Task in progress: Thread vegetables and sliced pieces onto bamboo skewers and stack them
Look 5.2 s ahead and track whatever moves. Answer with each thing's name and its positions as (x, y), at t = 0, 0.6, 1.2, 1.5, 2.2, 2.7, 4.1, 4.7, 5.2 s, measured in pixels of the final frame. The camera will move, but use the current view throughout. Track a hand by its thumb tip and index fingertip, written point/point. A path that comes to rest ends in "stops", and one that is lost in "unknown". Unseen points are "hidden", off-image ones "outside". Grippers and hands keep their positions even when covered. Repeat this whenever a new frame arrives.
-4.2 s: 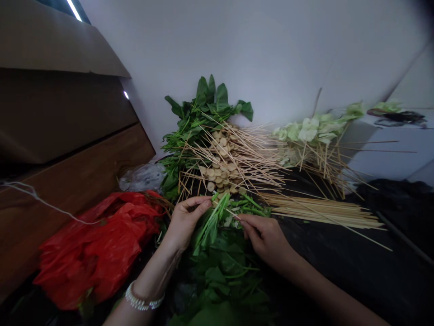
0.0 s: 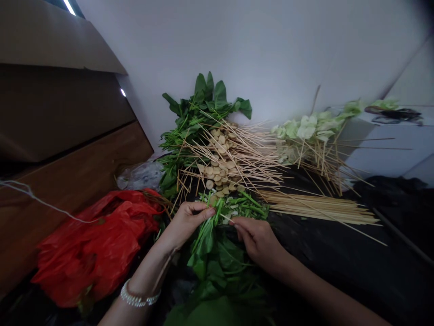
bamboo skewer with leafy greens: (212, 223) (257, 178) (251, 183) (249, 186) (222, 226) (220, 226) (264, 177) (254, 182) (250, 186)
left hand: (222, 215)/(217, 226) (234, 231)/(231, 233) (201, 236)/(211, 233) (207, 225)/(207, 227) (198, 194)/(197, 189) (207, 200)/(206, 196) (232, 237)/(232, 238) (236, 269)/(239, 255) (239, 282)/(237, 277)
right hand: (237, 226)/(229, 233) (271, 192)/(266, 189) (266, 197)/(259, 194) (264, 199)/(257, 194) (241, 220)/(236, 229) (239, 220)/(234, 228) (270, 192)/(264, 192) (265, 196)/(259, 195) (264, 196)/(258, 196)

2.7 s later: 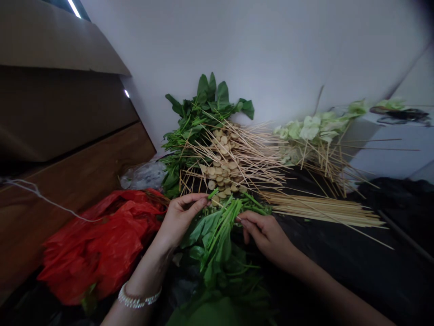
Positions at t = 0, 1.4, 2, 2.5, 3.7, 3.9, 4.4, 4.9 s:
bamboo skewer with leafy greens: (222, 226) (267, 178) (257, 183) (253, 187) (222, 227) stops
left hand: (209, 200)/(208, 196) (234, 238)/(235, 238) (239, 270)/(241, 256) (242, 283)/(239, 278) (204, 197)/(203, 195) (208, 200)/(207, 198) (211, 203)/(210, 201) (210, 204)/(210, 204)
right hand: (241, 221)/(236, 229) (273, 193)/(267, 193) (268, 197)/(261, 196) (267, 197)/(260, 197) (241, 224)/(235, 233) stops

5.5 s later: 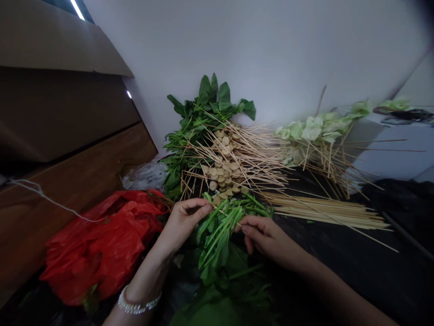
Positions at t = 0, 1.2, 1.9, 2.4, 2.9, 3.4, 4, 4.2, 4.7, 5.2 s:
bamboo skewer with leafy greens: (221, 228) (219, 234) (222, 219) (228, 157) (227, 77) (215, 101) (212, 107) (209, 105) (214, 114) (214, 114)
left hand: (215, 208)/(212, 206) (220, 213)/(223, 219) (224, 227)/(225, 206) (202, 197)/(194, 179) (210, 204)/(206, 187) (207, 205)/(207, 192) (208, 205)/(211, 197) (207, 206)/(211, 198) (206, 206)/(211, 201) (211, 204)/(214, 201)
right hand: (240, 227)/(234, 235) (238, 229)/(236, 240) (240, 227)/(233, 232) (266, 210)/(255, 207) (259, 135)/(248, 131) (238, 118)/(233, 119) (234, 126)/(234, 121) (224, 121)/(218, 120) (216, 118)/(221, 103) (236, 126)/(232, 115)

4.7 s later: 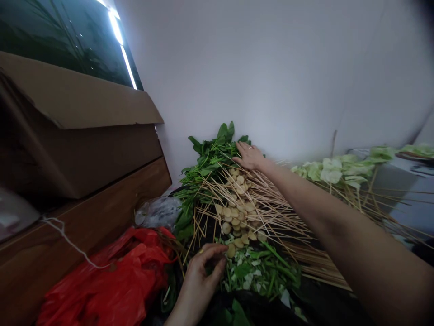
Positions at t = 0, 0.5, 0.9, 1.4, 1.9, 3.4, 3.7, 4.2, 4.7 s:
bamboo skewer with leafy greens: hidden hidden hidden hidden (397, 287) (268, 261) (258, 272) (258, 273) (257, 283)
left hand: (223, 258)/(229, 251) (229, 258)/(232, 251) (235, 263)/(237, 258) outside outside (242, 265)/(245, 256) (242, 267)/(241, 255) (243, 270)/(239, 261) (258, 287)/(255, 280)
right hand: (233, 157)/(237, 143) (255, 170)/(250, 158) (315, 323)/outside (353, 282)/(345, 286) (347, 275)/(345, 277) (287, 281)/(272, 263) (286, 289)/(266, 271) (286, 293)/(265, 273) (281, 297)/(263, 277)

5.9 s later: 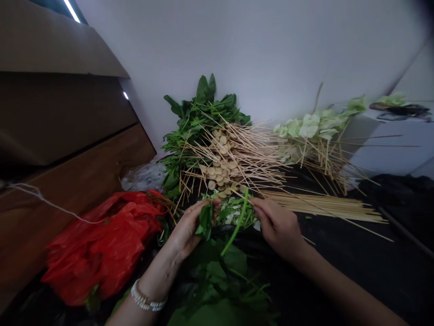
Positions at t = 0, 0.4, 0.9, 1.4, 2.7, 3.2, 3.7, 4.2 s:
bamboo skewer with leafy greens: (243, 202) (232, 211) (232, 211) (232, 212) (255, 190) stops
pile of loose leafy greens: (222, 288) (222, 288) (222, 288) (222, 288) (233, 303) (229, 280) stops
left hand: (214, 205)/(219, 202) (216, 207)/(216, 201) (216, 207)/(216, 203) (217, 207)/(217, 206) outside/(275, 290) (234, 244)/(242, 225) (245, 252)/(249, 245) (232, 228)/(235, 226)
right hand: (258, 210)/(247, 203) (250, 220)/(237, 211) (250, 220)/(237, 211) (250, 220)/(236, 212) (270, 192)/(261, 187) stops

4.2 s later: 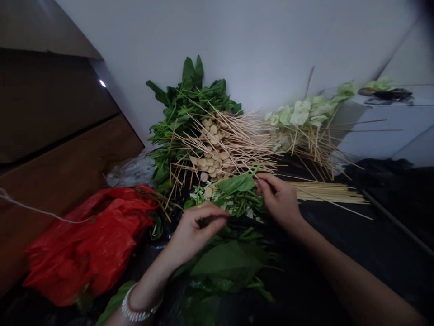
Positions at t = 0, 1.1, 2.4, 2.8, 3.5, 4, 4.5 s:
bamboo skewer with leafy greens: (245, 180) (241, 182) (220, 206) (219, 208) (256, 184) (238, 195) (234, 193)
left hand: (223, 218)/(227, 216) (201, 196)/(202, 190) (208, 199)/(210, 200) (212, 203)/(214, 209) (193, 205)/(202, 207) (198, 204)/(201, 208) (201, 206)/(199, 208)
right hand: (260, 181)/(253, 178) (258, 183)/(251, 181) (234, 210)/(225, 212) (233, 212)/(224, 213) (258, 190)/(258, 201) (252, 191)/(250, 200) (252, 190)/(245, 191)

